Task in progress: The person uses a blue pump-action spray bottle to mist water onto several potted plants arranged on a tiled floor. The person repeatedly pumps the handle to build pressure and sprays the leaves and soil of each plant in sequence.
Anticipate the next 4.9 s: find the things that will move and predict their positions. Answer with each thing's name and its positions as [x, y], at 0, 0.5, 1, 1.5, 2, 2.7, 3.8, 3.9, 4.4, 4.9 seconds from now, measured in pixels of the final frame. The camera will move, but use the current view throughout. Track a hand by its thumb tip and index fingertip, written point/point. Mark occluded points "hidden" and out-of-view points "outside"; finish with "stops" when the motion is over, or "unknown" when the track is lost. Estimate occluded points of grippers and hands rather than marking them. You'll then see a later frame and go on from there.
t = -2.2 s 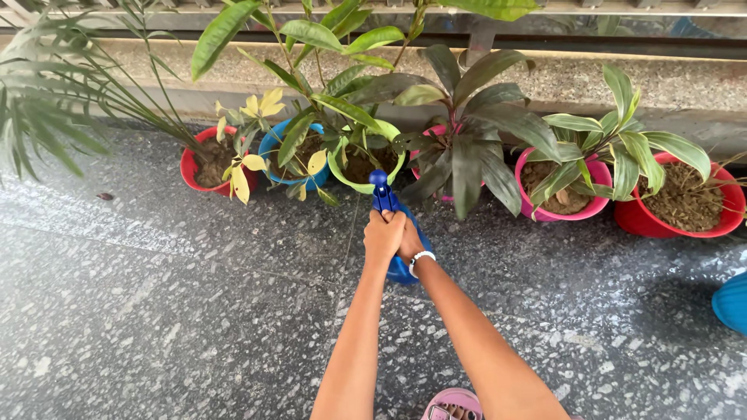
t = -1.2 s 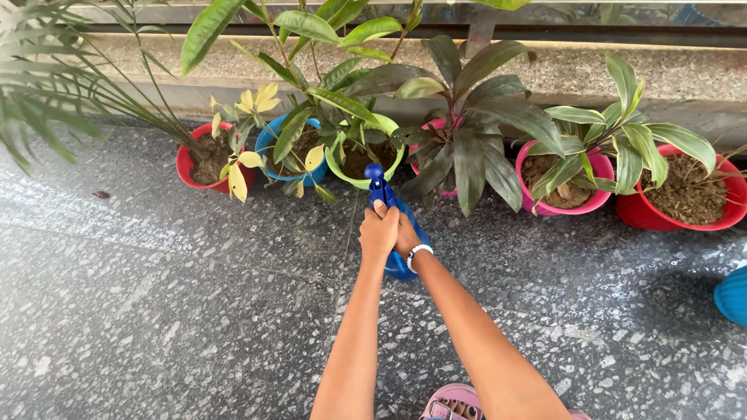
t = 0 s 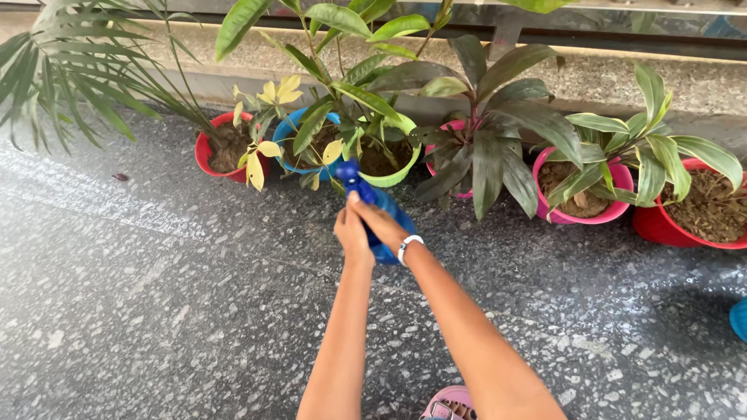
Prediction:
blue pump spray bottle: [376, 215] [354, 204] [355, 201] stops
left hand: [351, 196]/[361, 203] [323, 185]/[341, 199] [327, 187]/[345, 198] [334, 186]/[352, 206] [337, 184]/[356, 205] stops
right hand: [356, 199]/[353, 204] [327, 200]/[334, 189] [326, 214]/[334, 189] [331, 211]/[348, 177] [335, 208]/[344, 174] stops

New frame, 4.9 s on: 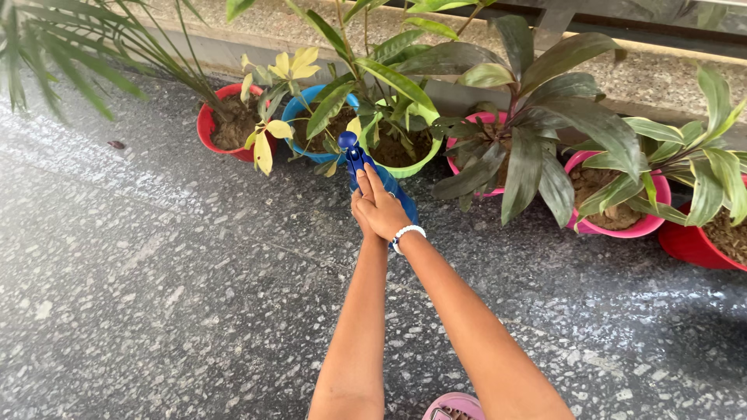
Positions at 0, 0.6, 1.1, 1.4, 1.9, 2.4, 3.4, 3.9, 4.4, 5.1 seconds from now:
blue pump spray bottle: [379, 187] [284, 193] [276, 185] [257, 183] [250, 181] [250, 178] [248, 176] [247, 178] [250, 178] [261, 177]
left hand: [360, 174]/[376, 192] [268, 171]/[292, 185] [249, 159]/[273, 172] [241, 155]/[266, 172] [236, 158]/[264, 176] [238, 156]/[266, 175] [237, 158]/[265, 174] [233, 159]/[261, 174] [236, 159]/[262, 174] [247, 164]/[272, 178]
right hand: [359, 200]/[368, 162] [280, 237]/[310, 190] [261, 244]/[287, 196] [256, 235]/[266, 161] [256, 217]/[244, 152] [259, 216]/[245, 152] [259, 222]/[245, 151] [259, 217]/[243, 152] [262, 218]/[251, 155] [268, 227]/[264, 160]

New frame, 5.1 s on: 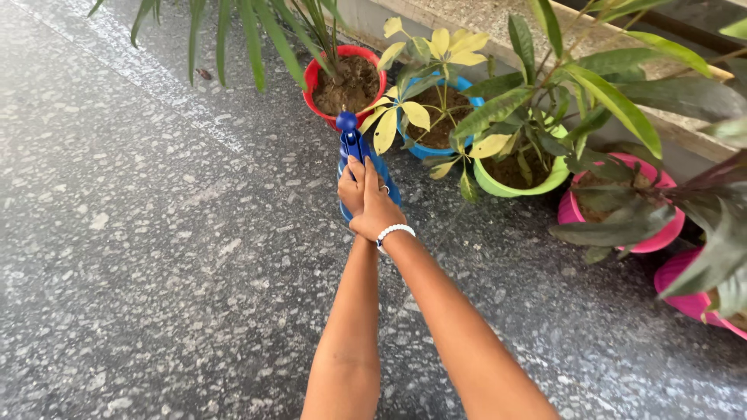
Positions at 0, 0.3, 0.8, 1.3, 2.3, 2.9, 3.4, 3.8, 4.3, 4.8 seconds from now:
blue pump spray bottle: [363, 173] [389, 204] [510, 254] [525, 259] [535, 262] [539, 264] stops
left hand: [354, 156]/[371, 176] [401, 180]/[402, 193] [536, 214]/[529, 234] [550, 224]/[542, 238] [563, 232]/[554, 261] [575, 237]/[561, 268] [581, 239]/[563, 265] [587, 242]/[565, 265] [587, 243]/[567, 259] [590, 244]/[568, 259]
right hand: [356, 226]/[372, 157] [391, 255]/[412, 184] [515, 301]/[547, 218] [526, 300]/[568, 229] [528, 303]/[567, 253] [541, 311]/[580, 262] [542, 310]/[584, 266] stops

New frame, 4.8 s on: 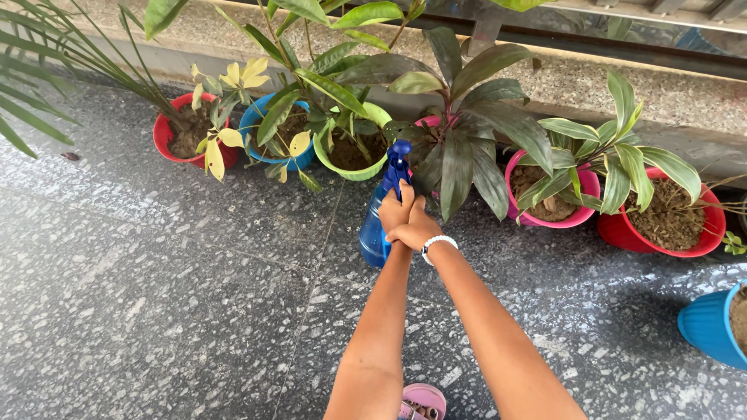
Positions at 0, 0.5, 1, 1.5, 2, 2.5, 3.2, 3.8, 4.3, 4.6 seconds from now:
blue pump spray bottle: [384, 207] [385, 206] [386, 207] [385, 207] [428, 215] [478, 247] [506, 242] [519, 251] stops
left hand: [408, 179]/[407, 198] [408, 178]/[407, 196] [410, 178]/[408, 196] [406, 180]/[405, 201] [447, 172]/[444, 193] [483, 191]/[483, 222] [551, 207]/[532, 224] [555, 214]/[539, 224] [558, 206]/[541, 223] [561, 204]/[542, 226]
right hand: [388, 239]/[418, 201] [389, 239]/[417, 201] [391, 239]/[421, 200] [390, 240]/[418, 200] [456, 173]/[439, 202] [491, 192]/[487, 219] [563, 199]/[537, 214] [546, 206]/[541, 219] stops

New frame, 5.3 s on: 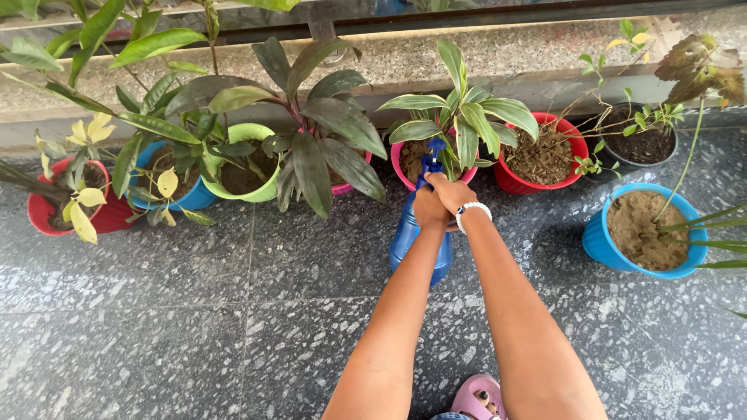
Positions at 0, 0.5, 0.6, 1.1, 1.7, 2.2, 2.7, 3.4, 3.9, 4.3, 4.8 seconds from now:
blue pump spray bottle: [421, 222] [423, 222] [422, 222] [422, 219] [426, 219] [431, 225] [465, 230] [512, 238] [511, 230] [523, 231] [516, 235]
left hand: [444, 175]/[438, 192] [444, 173]/[442, 192] [446, 176]/[441, 191] [443, 171]/[439, 193] [435, 165]/[439, 193] [434, 172]/[437, 193] [484, 172]/[484, 205] [547, 199]/[533, 221] [551, 199]/[530, 219] [546, 201]/[533, 219] [542, 199]/[529, 219]
right hand: [430, 175]/[440, 190] [429, 174]/[440, 189] [429, 174]/[440, 189] [429, 172]/[440, 190] [441, 159]/[435, 190] [445, 169]/[441, 192] [492, 174]/[481, 205] [575, 187]/[588, 186] [555, 174]/[563, 159] [596, 125]/[612, 109] [542, 182]/[550, 167]

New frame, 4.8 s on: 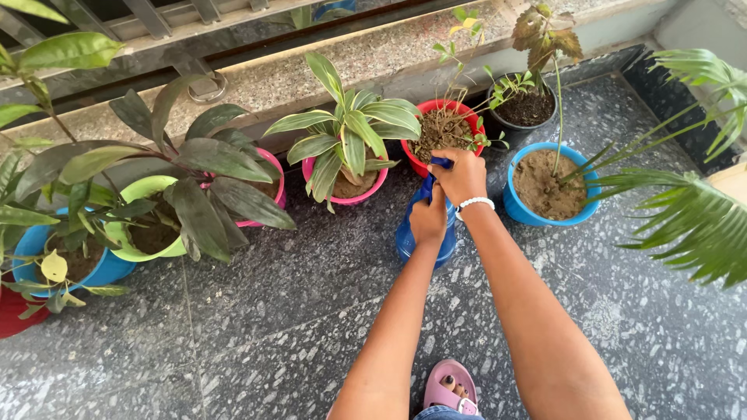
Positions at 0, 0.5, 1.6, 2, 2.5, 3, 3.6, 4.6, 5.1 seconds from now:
left hand: [438, 182]/[438, 202] [447, 183]/[445, 206] [448, 185]/[452, 213] stops
right hand: [430, 168]/[434, 152] [455, 112]/[468, 96] [462, 111]/[473, 96] [434, 166]/[443, 154] [453, 121]/[463, 109] [434, 160]/[446, 151] [463, 99]/[468, 89] [473, 102]/[475, 99] [458, 139]/[458, 135]

